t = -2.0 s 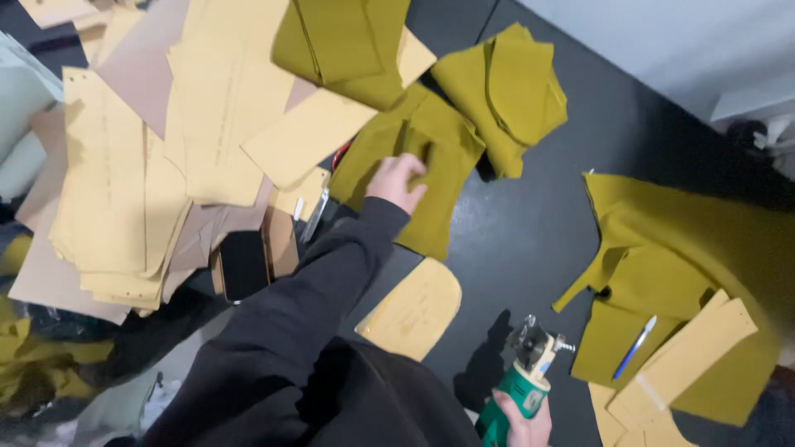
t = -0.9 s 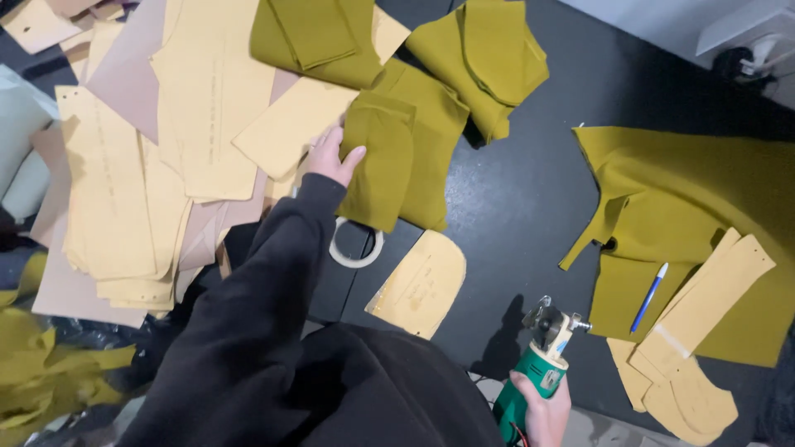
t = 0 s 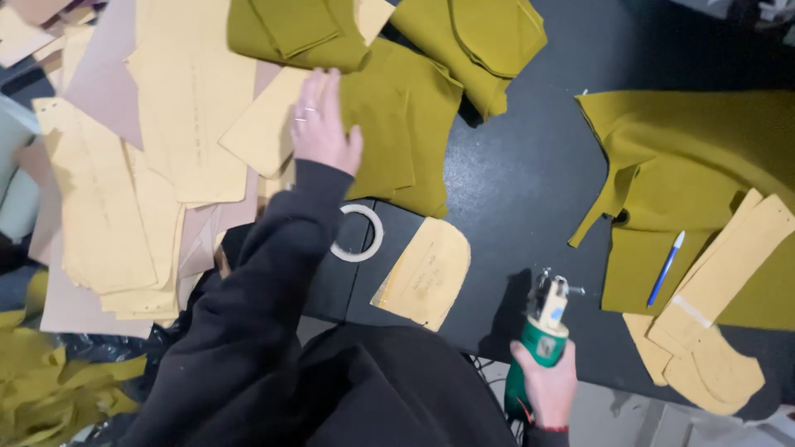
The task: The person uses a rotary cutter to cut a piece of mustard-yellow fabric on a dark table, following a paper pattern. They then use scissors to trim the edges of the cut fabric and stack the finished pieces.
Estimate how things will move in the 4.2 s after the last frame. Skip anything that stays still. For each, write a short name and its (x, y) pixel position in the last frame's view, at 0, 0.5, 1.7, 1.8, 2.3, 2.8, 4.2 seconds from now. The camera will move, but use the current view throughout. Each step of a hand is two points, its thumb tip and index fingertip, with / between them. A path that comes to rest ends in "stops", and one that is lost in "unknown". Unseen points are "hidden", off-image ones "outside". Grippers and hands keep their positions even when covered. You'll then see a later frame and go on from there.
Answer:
green electric rotary cutter: (542, 343) (525, 253) (528, 261) stops
small mustard fabric pocket piece: (370, 139) (362, 153) (362, 153) (362, 153) hidden hidden hidden
large mustard fabric sheet: (696, 192) (696, 192) (696, 192) (696, 192) (696, 192) (696, 192) outside
blue and white pen: (666, 268) (666, 268) (666, 268) (666, 268) (671, 271) outside hidden
long taped paper pattern strips: (723, 271) (723, 271) (649, 251) (493, 243) (389, 257) (425, 269) (425, 269)
left hand: (355, 128)/(326, 75) (417, 168)/(408, 115) (592, 276)/(585, 260) (462, 280)/(453, 254) (359, 285)/(344, 266) (565, 282)/(563, 264) outside
right hand: (516, 344)/(540, 337) (505, 267)/(552, 244) outside outside (665, 282)/(678, 279) outside unknown

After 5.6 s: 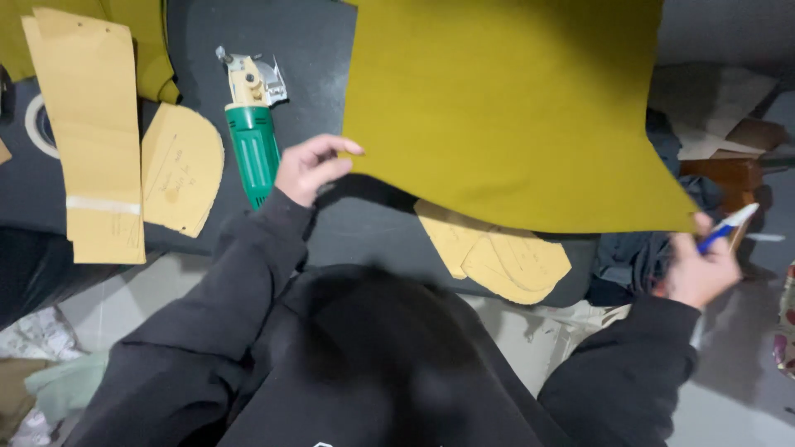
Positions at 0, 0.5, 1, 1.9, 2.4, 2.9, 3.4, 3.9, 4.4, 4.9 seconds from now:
large mustard fabric sheet: (503, 112) (620, 77) (521, 87) (500, 121) (491, 107) (499, 89) (492, 83) (487, 105) (486, 90) (486, 90)
blue and white pen: (723, 231) hidden hidden (628, 219) (693, 180) (667, 138) (518, 166) (585, 247) (619, 252) (509, 220)
rounded paper pocket pattern: (447, 236) (447, 236) (447, 236) (447, 236) (447, 236) (447, 236) (447, 236) (447, 236) (465, 221) (465, 239)
curved notched paper pattern: (532, 263) (532, 263) (532, 263) (532, 263) (532, 263) (532, 263) (532, 263) (532, 263) (560, 235) (549, 228)
left hand: (347, 164)/(355, 153) outside outside (368, 189)/(381, 180) (358, 154)/(356, 143) (361, 93)/(358, 75) (420, 175)/(397, 122) (426, 165)/(415, 115) (434, 210)/(441, 201) (440, 225)/(436, 197)

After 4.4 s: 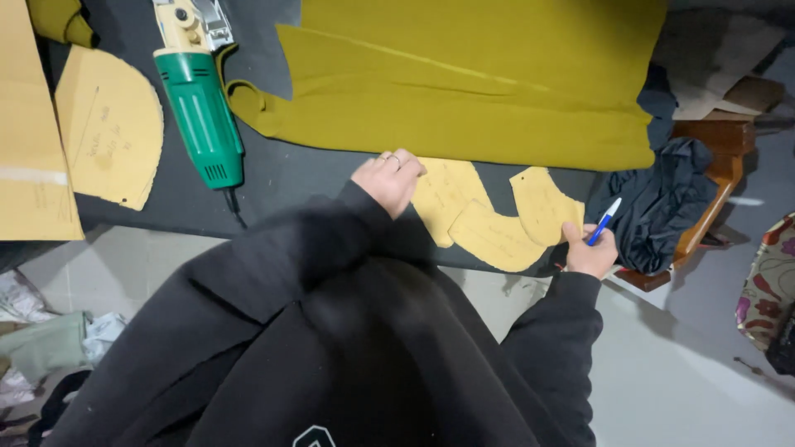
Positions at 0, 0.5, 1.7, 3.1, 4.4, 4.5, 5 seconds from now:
blue and white pen: (602, 223) (492, 192) (447, 106) (432, 61) (577, 214) (613, 214) (611, 250)
rounded paper pocket pattern: (445, 195) (444, 212) (367, 103) (355, 109) (366, 107) stops
curved notched paper pattern: (544, 206) (535, 203) (535, 203) (535, 203) (535, 203) (535, 203) (567, 219)
left hand: (412, 181)/(419, 171) (418, 196)/(414, 165) (395, 144)/(391, 99) (396, 147)/(400, 108) (422, 147)/(423, 89) (420, 145)/(421, 91) (418, 147)/(420, 96)
right hand: (564, 226)/(579, 231) (463, 215)/(487, 194) (420, 129)/(431, 120) (408, 65)/(408, 56) (561, 200)/(555, 195) (596, 219)/(591, 208) (576, 259)/(583, 249)

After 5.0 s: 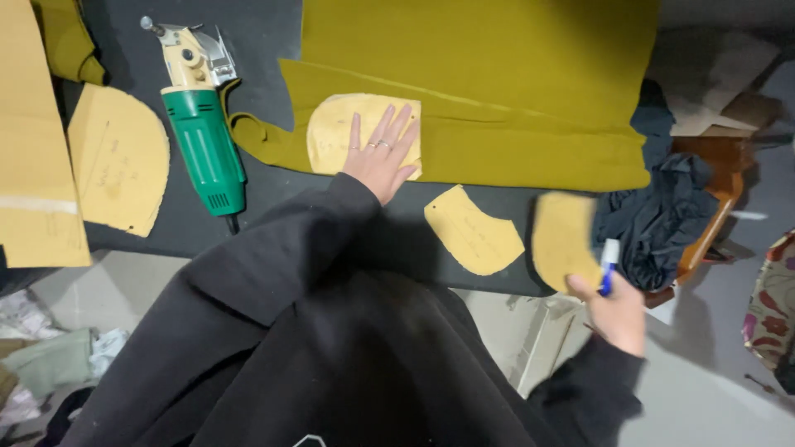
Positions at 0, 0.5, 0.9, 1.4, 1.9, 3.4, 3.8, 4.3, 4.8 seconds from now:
blue and white pen: (607, 269) (547, 177) (542, 138) (545, 135) (555, 114) (551, 101) (560, 154) (551, 188) (533, 151)
curved notched paper pattern: (562, 240) (499, 135) (485, 135) (485, 131) (478, 132) (470, 136) (480, 131) (477, 133) (485, 132)
left hand: (414, 170)/(415, 122) (462, 134)/(459, 104) (453, 141)/(463, 111) (464, 170)/(485, 140) (479, 164)/(501, 133) (479, 186)/(482, 157) (495, 155)/(503, 142) (490, 156)/(512, 140) (462, 172)/(501, 144)
right hand: (573, 279)/(580, 269) (512, 164)/(521, 162) (500, 144)/(520, 145) (502, 142)/(534, 132) (520, 123)/(536, 126) (534, 103)/(534, 102) (545, 142)/(553, 141) (537, 173)/(538, 165) (499, 167)/(498, 163)

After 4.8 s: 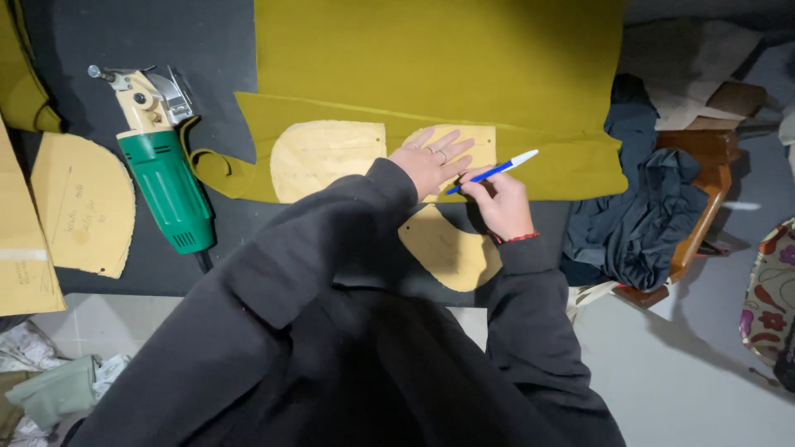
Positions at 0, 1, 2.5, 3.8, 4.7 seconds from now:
green electric rotary cutter: (159, 159) (159, 159) (153, 155) (410, 256) (410, 203)
blue and white pen: (493, 171) (539, 238) (520, 251) stops
rounded paper pocket pattern: (327, 158) (327, 158) outside hidden hidden
curved notched paper pattern: (450, 151) (456, 146) outside hidden hidden
left hand: (433, 190)/(469, 161) (403, 175)/(450, 134) outside (352, 231)/(365, 199) (351, 219)/(369, 197)
right hand: (467, 185)/(466, 180) (519, 250)/(533, 261) (143, 203)/(162, 150) (387, 270)/(402, 243) (385, 215)/(402, 198)

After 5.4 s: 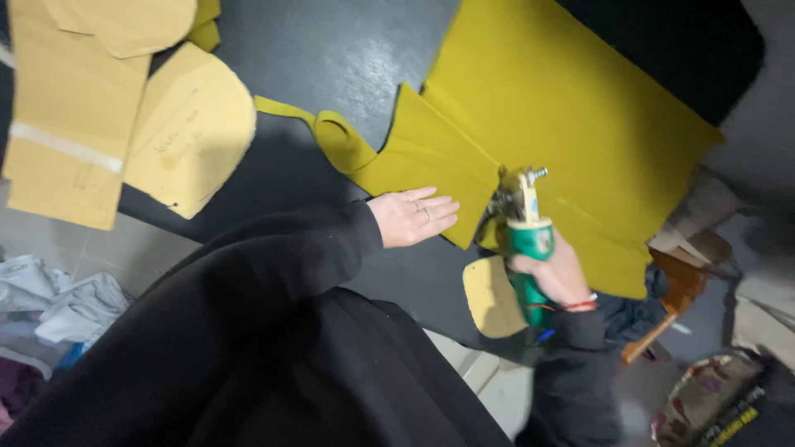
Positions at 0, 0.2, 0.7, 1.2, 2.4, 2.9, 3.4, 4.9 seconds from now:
green electric rotary cutter: (529, 238) (544, 225) (536, 194) (510, 167) (457, 144) (426, 144) (381, 147) (415, 263)
mustard fabric pocket cutout: hidden hidden hidden hidden (391, 203) (371, 215) (364, 220) (174, 214)
left hand: (426, 228)/(453, 213) (422, 230)/(450, 219) (424, 228)/(447, 221) (443, 237)/(453, 223) (369, 233)/(375, 230) (336, 251)/(357, 234) (335, 251)/(348, 242) (155, 233)/(154, 172)
right hand: (516, 255)/(524, 231) (537, 254)/(545, 214) (538, 229)/(538, 188) (516, 203)/(513, 162) (475, 182)/(466, 138) (447, 179)/(430, 130) (406, 180)/(381, 125) (369, 241)/(408, 220)

